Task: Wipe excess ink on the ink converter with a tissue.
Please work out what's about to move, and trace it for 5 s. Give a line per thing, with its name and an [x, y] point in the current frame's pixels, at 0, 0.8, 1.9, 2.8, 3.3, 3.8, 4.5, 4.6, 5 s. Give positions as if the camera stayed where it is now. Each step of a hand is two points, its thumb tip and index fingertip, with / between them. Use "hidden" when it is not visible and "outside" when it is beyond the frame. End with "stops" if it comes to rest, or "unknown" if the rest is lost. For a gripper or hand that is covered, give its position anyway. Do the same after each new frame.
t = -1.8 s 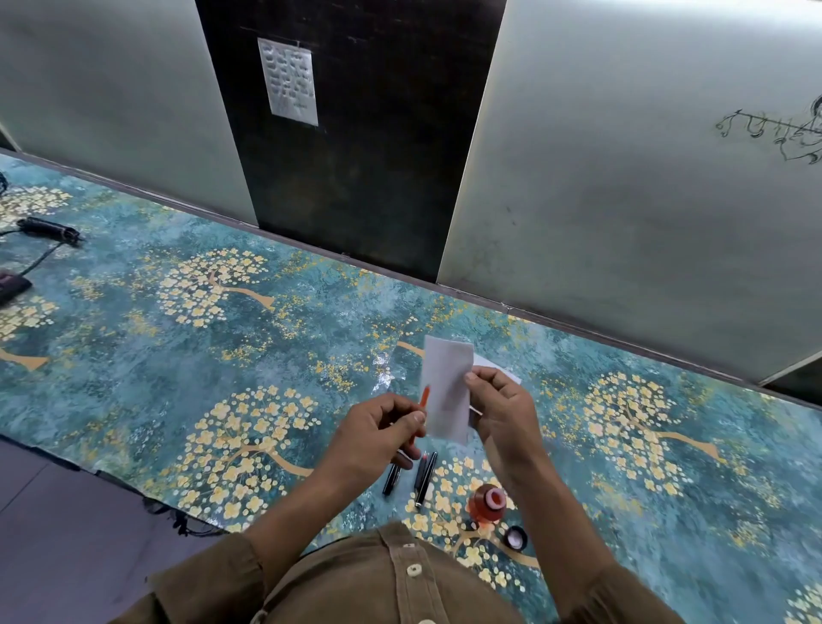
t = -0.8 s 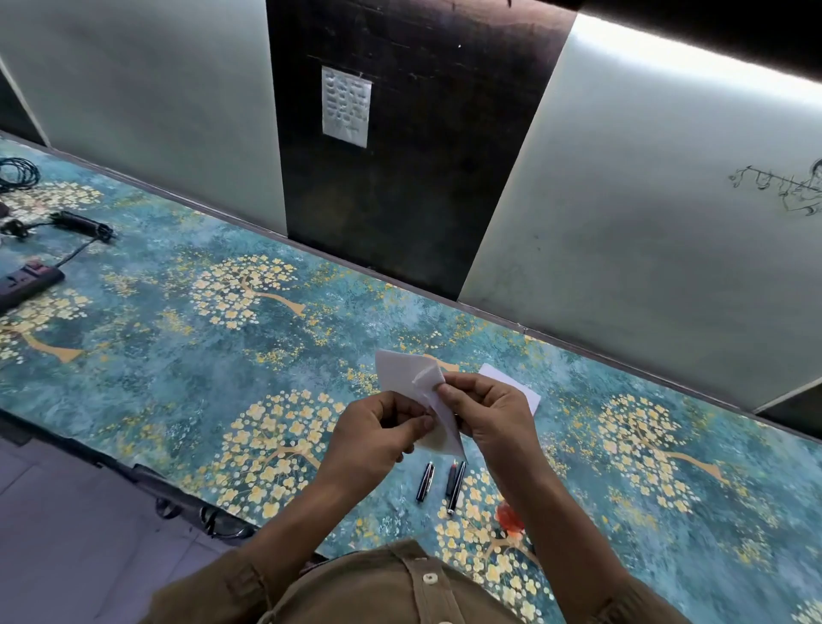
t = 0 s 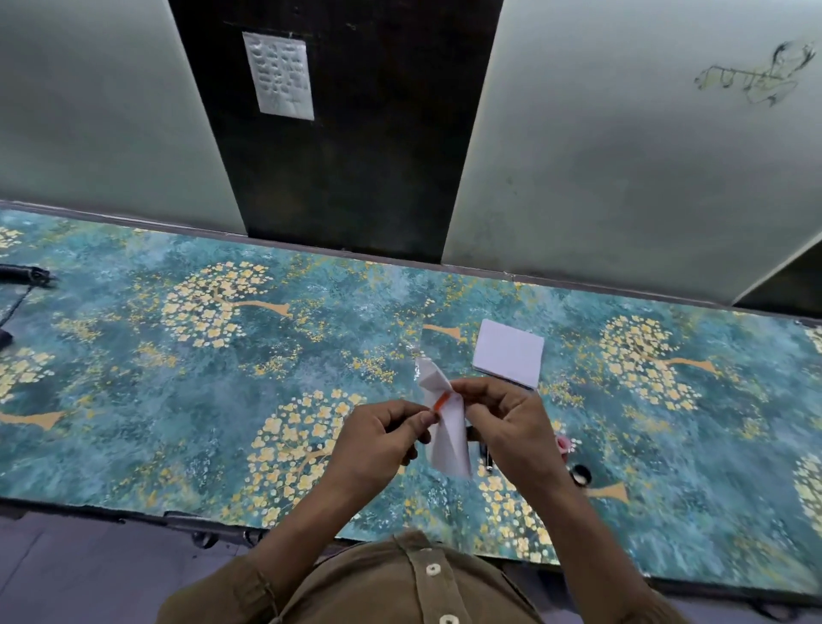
white tissue sheet: [446, 422] [490, 407] [503, 420] [513, 401] [501, 425] [498, 426] [474, 408] [467, 403] [408, 431]
red ink converter: [441, 401] hidden hidden hidden hidden hidden hidden [452, 426] [388, 407]
left hand: [427, 413]/[436, 426] [483, 406]/[484, 412] [496, 422]/[500, 430] [493, 425]/[501, 433] [499, 436]/[492, 441] [490, 437]/[483, 443] [466, 438]/[466, 442] [452, 436]/[452, 439] [386, 423]/[387, 426]
right hand: [470, 405]/[450, 392] [497, 395]/[492, 387] [508, 402]/[500, 397] [516, 389]/[516, 377] [506, 411]/[505, 396] [501, 411]/[501, 398] [481, 412]/[482, 398] [475, 407]/[477, 395] [425, 422]/[411, 418]

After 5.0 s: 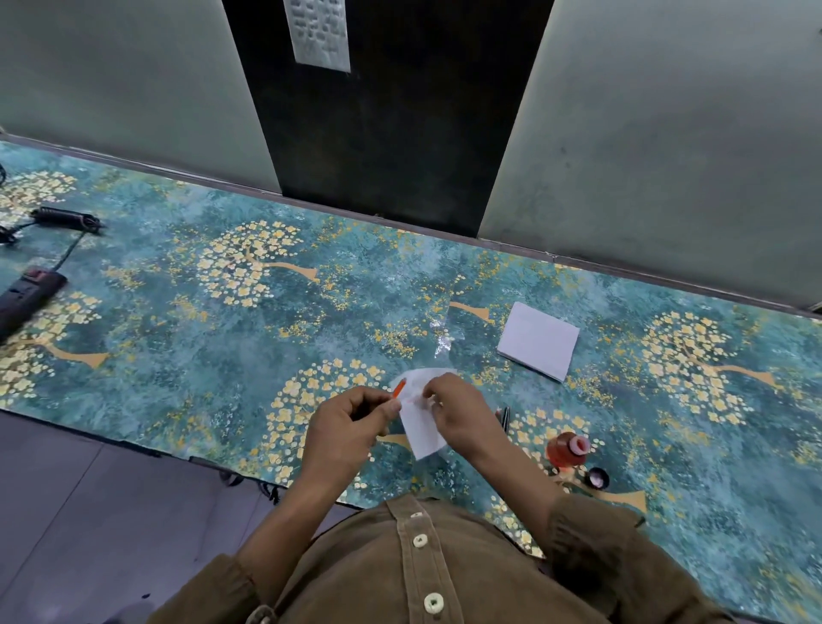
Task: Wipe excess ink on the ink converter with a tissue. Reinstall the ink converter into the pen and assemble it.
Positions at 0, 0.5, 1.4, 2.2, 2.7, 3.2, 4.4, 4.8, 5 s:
red ink converter: [398, 389] [404, 409] [505, 469] [580, 470] [572, 465] [547, 438] hidden hidden hidden
black pen barrel: [506, 421] [506, 421] [506, 421] [510, 432] [517, 440] [499, 434] [484, 436] [466, 436] [454, 439]
left hand: [395, 404]/[395, 407] [397, 422]/[399, 422] [484, 463]/[484, 457] [524, 459]/[494, 453] [511, 449]/[496, 448] [510, 440]/[501, 430] [492, 447]/[490, 438] [474, 447]/[472, 440] [461, 450]/[460, 443]
right hand: [438, 403]/[425, 398] [417, 435]/[413, 432] [513, 462]/[509, 460] [575, 470]/[572, 467] [568, 469]/[565, 467] [543, 440]/[539, 436] [515, 409]/[512, 417] [488, 413]/[496, 413] [490, 414]/[499, 412]

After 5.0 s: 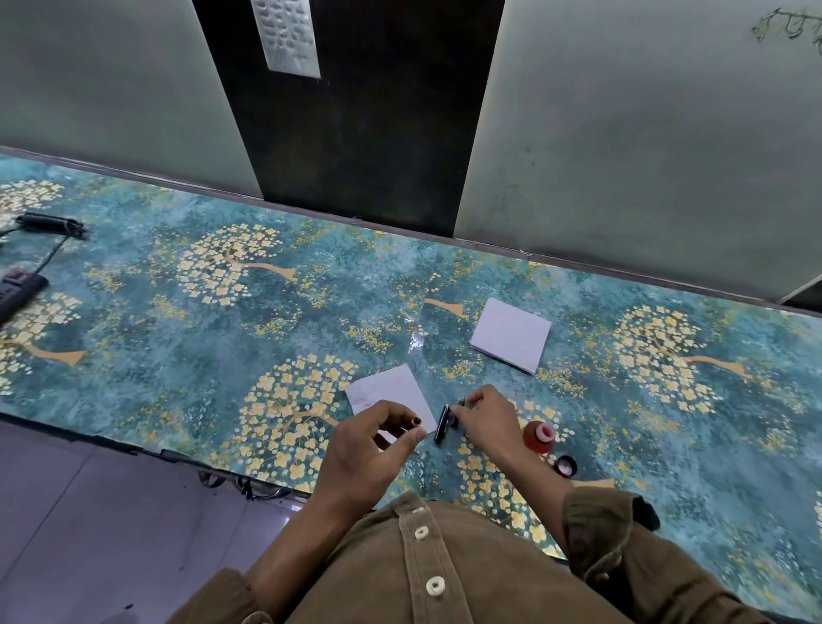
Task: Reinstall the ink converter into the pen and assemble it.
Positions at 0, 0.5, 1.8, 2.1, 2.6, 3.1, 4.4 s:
black pen barrel: [412, 422] [411, 426] [420, 416] [421, 416] [423, 421] [429, 425] [443, 433]
pen nib section: [455, 417] [467, 408] [439, 404] [437, 409] [441, 412] [448, 415] [455, 418]
left hand: [420, 433]/[418, 426] [418, 437]/[417, 429] [430, 426]/[431, 419] [434, 427]/[435, 419] [436, 431]/[437, 423] [439, 436]/[443, 428] [451, 441]/[454, 431]
right hand: [459, 405]/[469, 403] [465, 415]/[472, 406] [443, 409]/[439, 396] [437, 408]/[442, 402] [437, 416]/[439, 405] [440, 421]/[444, 401] [464, 425]/[464, 418]

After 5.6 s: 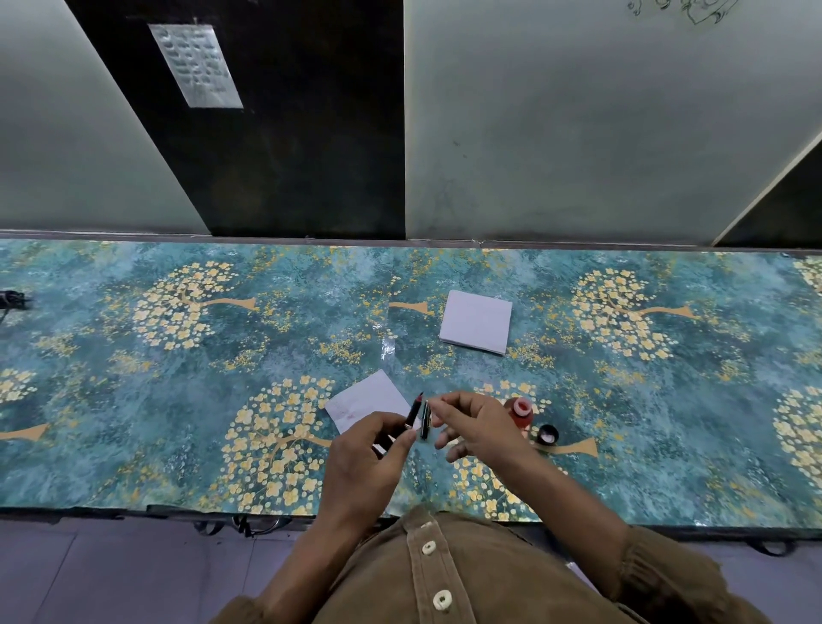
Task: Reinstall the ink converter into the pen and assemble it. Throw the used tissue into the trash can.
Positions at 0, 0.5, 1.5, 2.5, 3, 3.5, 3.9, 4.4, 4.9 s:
white tissue sheet: [366, 400] [366, 400] [366, 400] [366, 400] [366, 400] [366, 400] [366, 400] [377, 415] [385, 409]
black pen barrel: [398, 432] [360, 443] [370, 436] [370, 477] [414, 450] [441, 427] [442, 413] stops
pen nib section: [415, 408] [371, 415] [382, 416] hidden hidden hidden hidden hidden hidden
black pen cap with silver clip: [425, 419] [430, 425] [403, 383] [384, 415] [424, 397] [447, 378] stops
left hand: [412, 433]/[410, 426] [368, 441]/[366, 434] [373, 439]/[373, 436] [375, 442]/[381, 443] [425, 417]/[419, 432] [455, 399]/[440, 409] [412, 403]/[406, 407] [350, 411]/[325, 396] [367, 413]/[356, 420]
right hand: [433, 405]/[432, 414] [431, 408]/[435, 403] [403, 388]/[404, 375] [379, 417]/[383, 412] [434, 414]/[440, 410] [466, 433]/[466, 436] [450, 434]/[449, 436] [413, 429]/[414, 431] [422, 413]/[422, 409]

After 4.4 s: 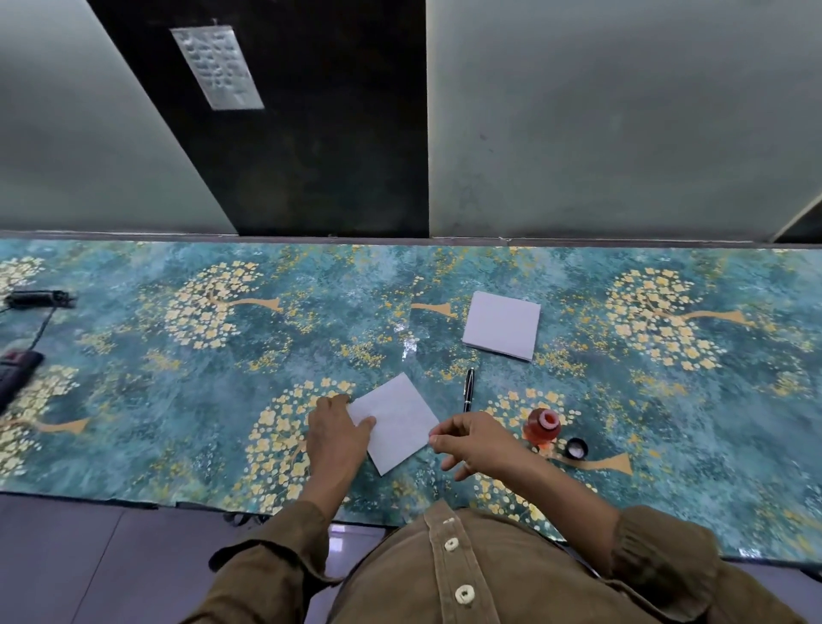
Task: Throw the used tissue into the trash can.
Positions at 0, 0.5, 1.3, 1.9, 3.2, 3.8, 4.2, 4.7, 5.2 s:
white tissue sheet: [397, 421] [405, 417] [422, 444] [594, 431] outside [794, 623] outside [644, 622] [641, 550]
left hand: [370, 416]/[345, 399] [385, 421]/[375, 427] [392, 421]/[396, 409] [593, 444]/[592, 423] outside outside/[807, 606] outside [659, 593]/[662, 605] [646, 580]/[650, 592]
right hand: [432, 440]/[433, 442] [442, 424]/[442, 419] [450, 434]/[445, 432] [668, 461]/[661, 436] outside outside outside outside [674, 589]/[666, 597]

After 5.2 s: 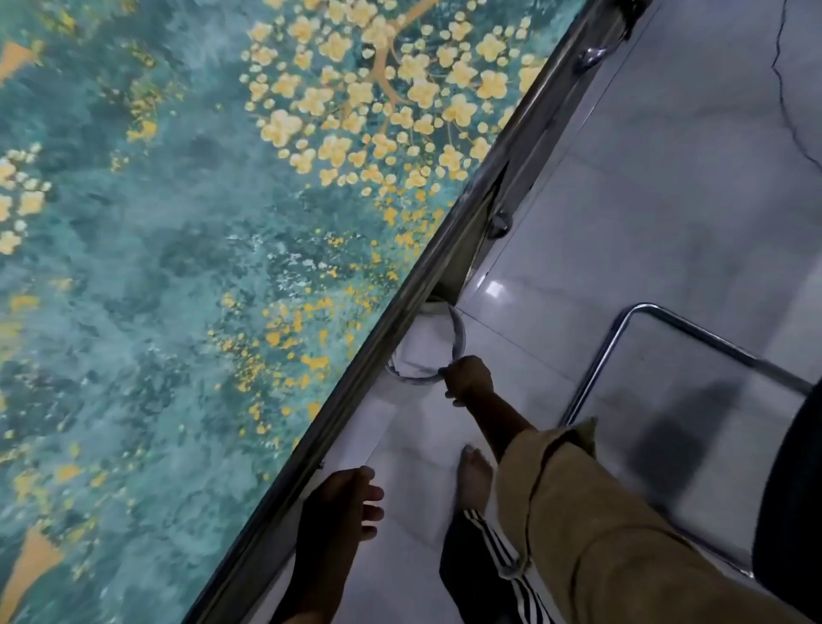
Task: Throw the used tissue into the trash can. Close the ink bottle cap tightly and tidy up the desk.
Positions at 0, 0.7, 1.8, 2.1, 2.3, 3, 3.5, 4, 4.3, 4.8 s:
left hand: [367, 472]/[380, 478] outside outside outside outside outside outside outside outside outside
right hand: [444, 374]/[448, 383] outside outside outside outside outside outside outside outside outside

